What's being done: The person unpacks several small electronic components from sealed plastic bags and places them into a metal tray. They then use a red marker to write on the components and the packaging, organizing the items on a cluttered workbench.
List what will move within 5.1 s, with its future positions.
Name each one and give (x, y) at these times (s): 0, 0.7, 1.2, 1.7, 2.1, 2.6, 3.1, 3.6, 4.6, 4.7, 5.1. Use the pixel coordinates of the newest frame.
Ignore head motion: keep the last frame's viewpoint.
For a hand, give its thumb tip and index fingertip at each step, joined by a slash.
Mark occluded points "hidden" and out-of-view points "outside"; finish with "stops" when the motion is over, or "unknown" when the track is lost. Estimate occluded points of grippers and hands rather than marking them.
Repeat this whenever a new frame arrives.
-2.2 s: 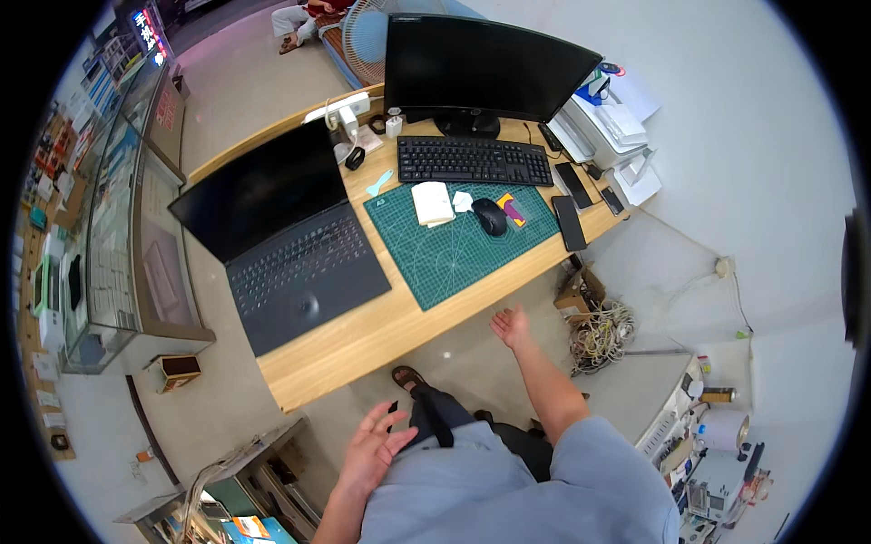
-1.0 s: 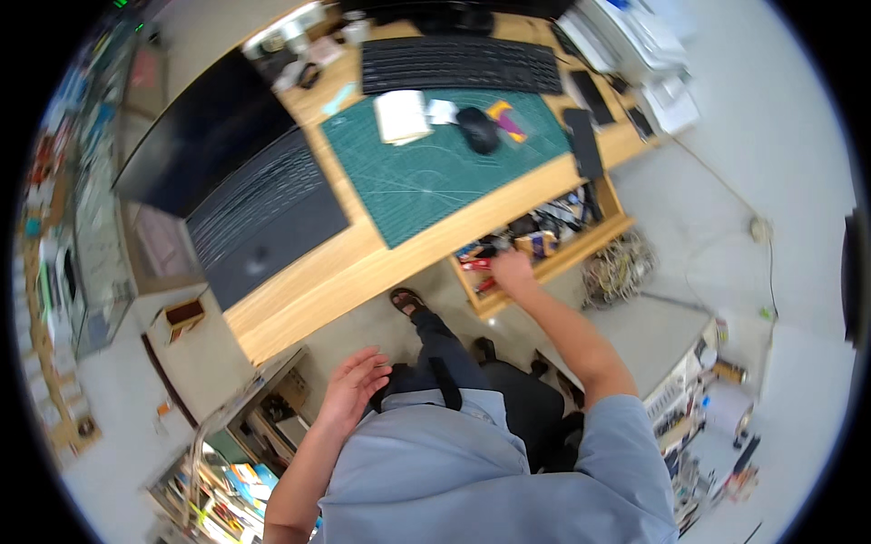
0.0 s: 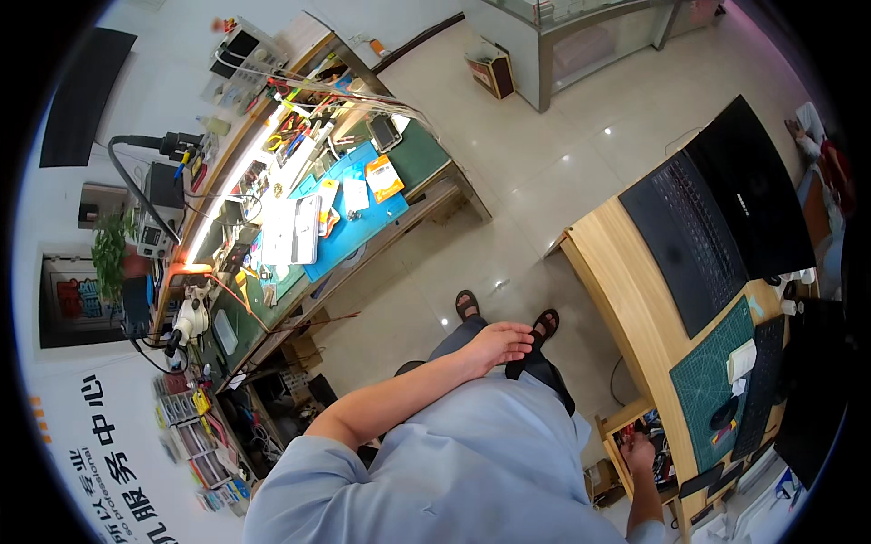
red marker pen: hidden (461, 264) (365, 288) (374, 221) (376, 217) (375, 214) (375, 239) (368, 199) (368, 213) stops
left hand: (521, 334)/(530, 331) (416, 277)/(438, 276) (358, 293)/(359, 279) (366, 246)/(368, 237) (368, 239)/(370, 237) (370, 234)/(371, 232) (365, 245)/(365, 230) (368, 240)/(350, 224) (364, 229)/(353, 222) unknown
right hand: (627, 440)/(633, 441) (469, 258)/(454, 263) (360, 290)/(368, 286) (360, 231)/(363, 238) (362, 226)/(364, 232) (363, 224)/(366, 225) (364, 234)/(373, 218) (365, 206)/(361, 208) (356, 216)/(362, 215) stops

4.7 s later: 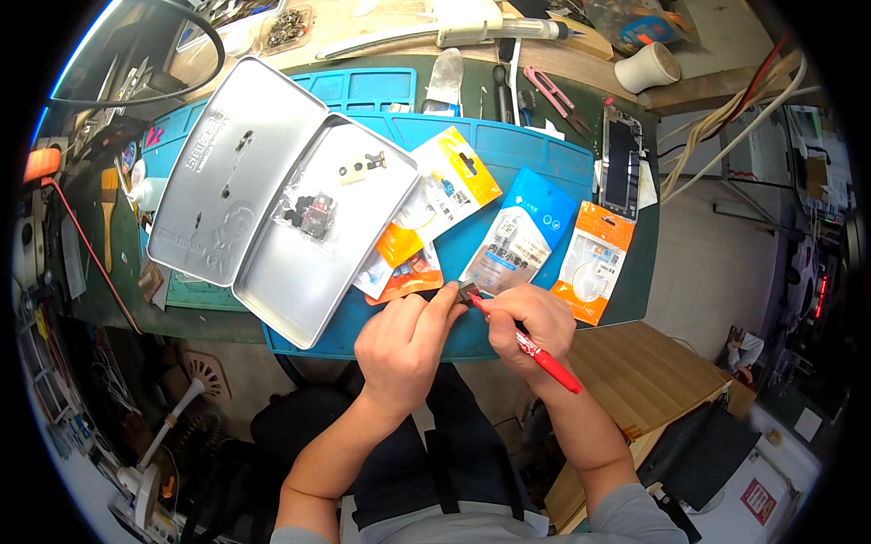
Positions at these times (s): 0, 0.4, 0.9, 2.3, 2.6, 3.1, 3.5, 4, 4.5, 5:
red marker pen: (527, 345) (529, 344) (537, 351) (610, 305) (623, 320) (638, 337) stops
small dark camera module: (467, 292) (466, 292) (466, 296) (301, 282) stops
blue and white parts bag: (517, 234) (517, 234) (517, 234) (525, 246) (548, 219) stops
orange and clear parts bag: (592, 262) (592, 262) (592, 262) (576, 260) (582, 268) (587, 303) (572, 306) (565, 316) (556, 320) (584, 324)
right hand: (487, 307)/(493, 307) (494, 303)/(496, 305) (510, 313)/(512, 311) (578, 289)/(623, 261) (606, 296)/(627, 270) (622, 315)/(635, 287) (619, 310)/(625, 282) (621, 304)/(620, 282) (610, 313)/(613, 293) (628, 311)/(631, 288)

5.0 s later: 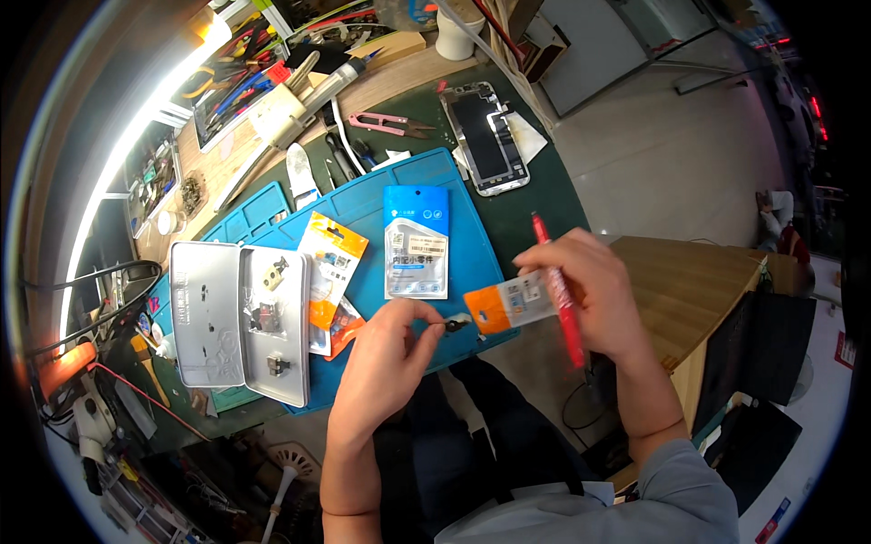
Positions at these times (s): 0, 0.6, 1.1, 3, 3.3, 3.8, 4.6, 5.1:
red marker pen: (559, 291) (490, 320) (490, 325) (474, 338) (477, 335) (441, 319) (466, 328) (464, 329)
small dark camera module: (456, 324) (442, 323) (439, 327) (429, 333) (427, 332) (408, 312) (407, 300) (409, 297)
orange and clear parts bag: (514, 302) (531, 235) stops
left hand: (438, 328)/(431, 322) (423, 327)/(421, 323) (425, 336)/(422, 332) (426, 343)/(419, 328) (426, 344)/(415, 322) (409, 329)/(393, 310) (408, 313)/(392, 302) (410, 314)/(393, 303)
right hand: (546, 274)/(531, 252) (458, 333)/(458, 299) (450, 334)/(453, 304) (438, 342)/(440, 313) (437, 344)/(438, 309) (414, 319)/(410, 283) (413, 312)/(426, 310) (413, 310)/(427, 311)

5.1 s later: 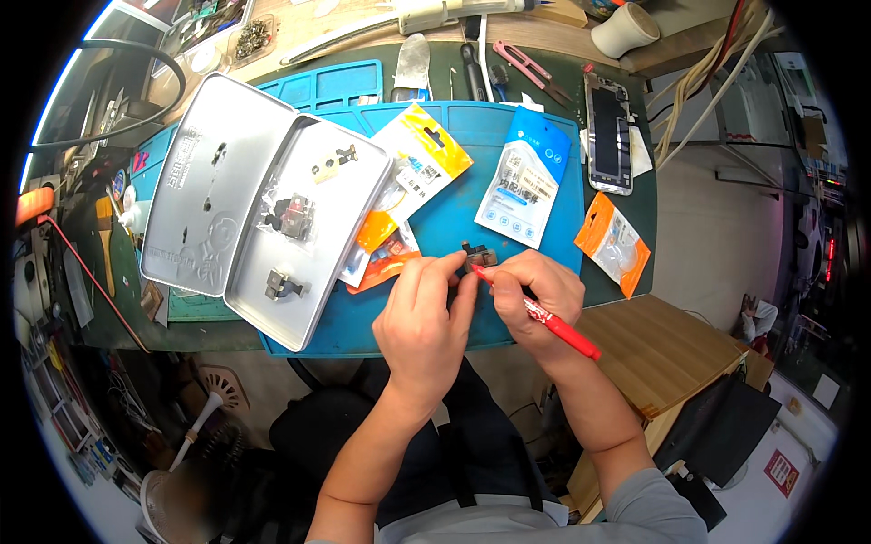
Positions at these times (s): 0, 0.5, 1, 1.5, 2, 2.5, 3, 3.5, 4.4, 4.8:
red marker pen: (538, 313) (542, 312) (542, 314) (538, 313) (542, 312) (545, 311) (546, 311) (547, 310) (553, 316) (551, 289)
left hand: (466, 276)/(460, 256) (467, 276)/(461, 256) (466, 279)/(460, 256) (466, 279)/(461, 257) (467, 278)/(462, 257) (471, 276)/(461, 258) (470, 276)/(461, 258) (472, 275)/(460, 259) (469, 275)/(461, 257) (467, 293)/(457, 277)
right hand: (488, 273)/(498, 280) (499, 271)/(503, 280) (486, 277)/(499, 278) (487, 276)/(500, 280) (495, 273)/(506, 279) (496, 269)/(508, 280) (498, 268)/(508, 280) (502, 267)/(512, 280) (509, 271)/(516, 284) (527, 272)/(535, 236)

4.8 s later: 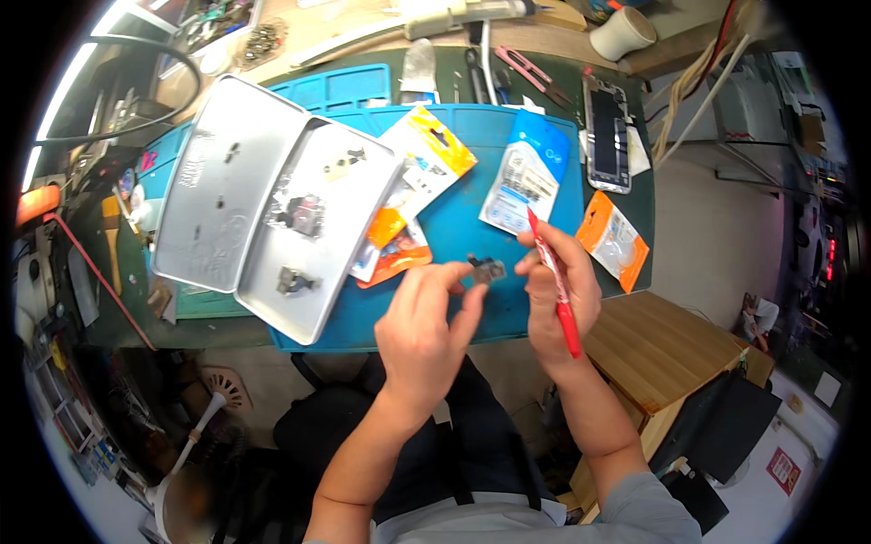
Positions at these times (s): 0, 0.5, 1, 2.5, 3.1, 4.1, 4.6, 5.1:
red marker pen: (555, 283) (523, 324) (498, 280) (513, 275) (508, 279) (539, 278) (487, 183) (570, 281)
small dark camera module: (486, 269) (259, 272) hidden (442, 253) (435, 254) (296, 214) (283, 243) (271, 272)
yellow and white parts bag: (425, 169) (425, 169) (425, 169) (425, 169) (425, 169) (425, 169) (424, 167) (490, 265)
left hand: (474, 288)/(466, 272) (262, 296)/(244, 282) (329, 199)/(311, 182) (425, 276)/(419, 264) (415, 274)/(411, 252) (293, 219)/(289, 198) (372, 237)/(365, 192) (447, 281)/(449, 261)
right hand: (533, 267)/(539, 233) (495, 308)/(499, 269) (453, 268)/(470, 212) (456, 262)/(475, 214) (450, 268)/(471, 215) (508, 255)/(513, 217) (466, 171)/(487, 142) (547, 260)/(559, 239)

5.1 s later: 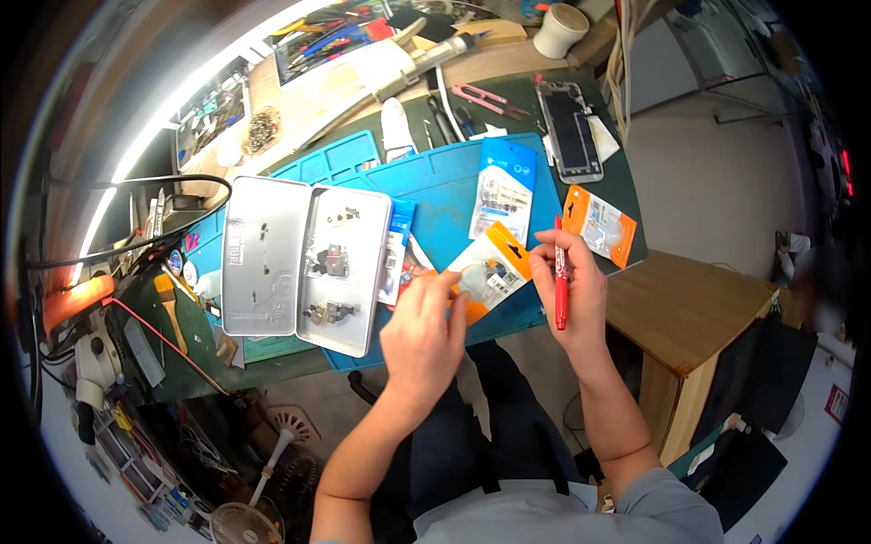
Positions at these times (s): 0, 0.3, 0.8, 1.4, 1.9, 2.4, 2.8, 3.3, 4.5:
red marker pen: (559, 272) (560, 293) (583, 343) (562, 379) (527, 374) (549, 374) (524, 395) (509, 378) (558, 344)
yellow and white parts bag: (487, 273) (495, 285) (508, 309) (501, 330) (494, 308) (497, 317) (535, 339) (479, 361) (507, 354)
left hand: (456, 294)/(453, 278) (486, 307)/(482, 296) (532, 335)/(516, 332) (523, 359)/(511, 361) (497, 356)/(492, 358) (507, 348)/(504, 346) (497, 362)/(497, 358) (492, 364)/(487, 359) (484, 355)/(500, 311)
right hand: (536, 258)/(542, 239) (537, 285)/(542, 265) (532, 348)/(550, 327) (536, 362)/(541, 348) (522, 363)/(510, 344) (526, 357)/(530, 349) (521, 389)/(515, 377) (513, 377)/(503, 366) (547, 378)/(535, 333)

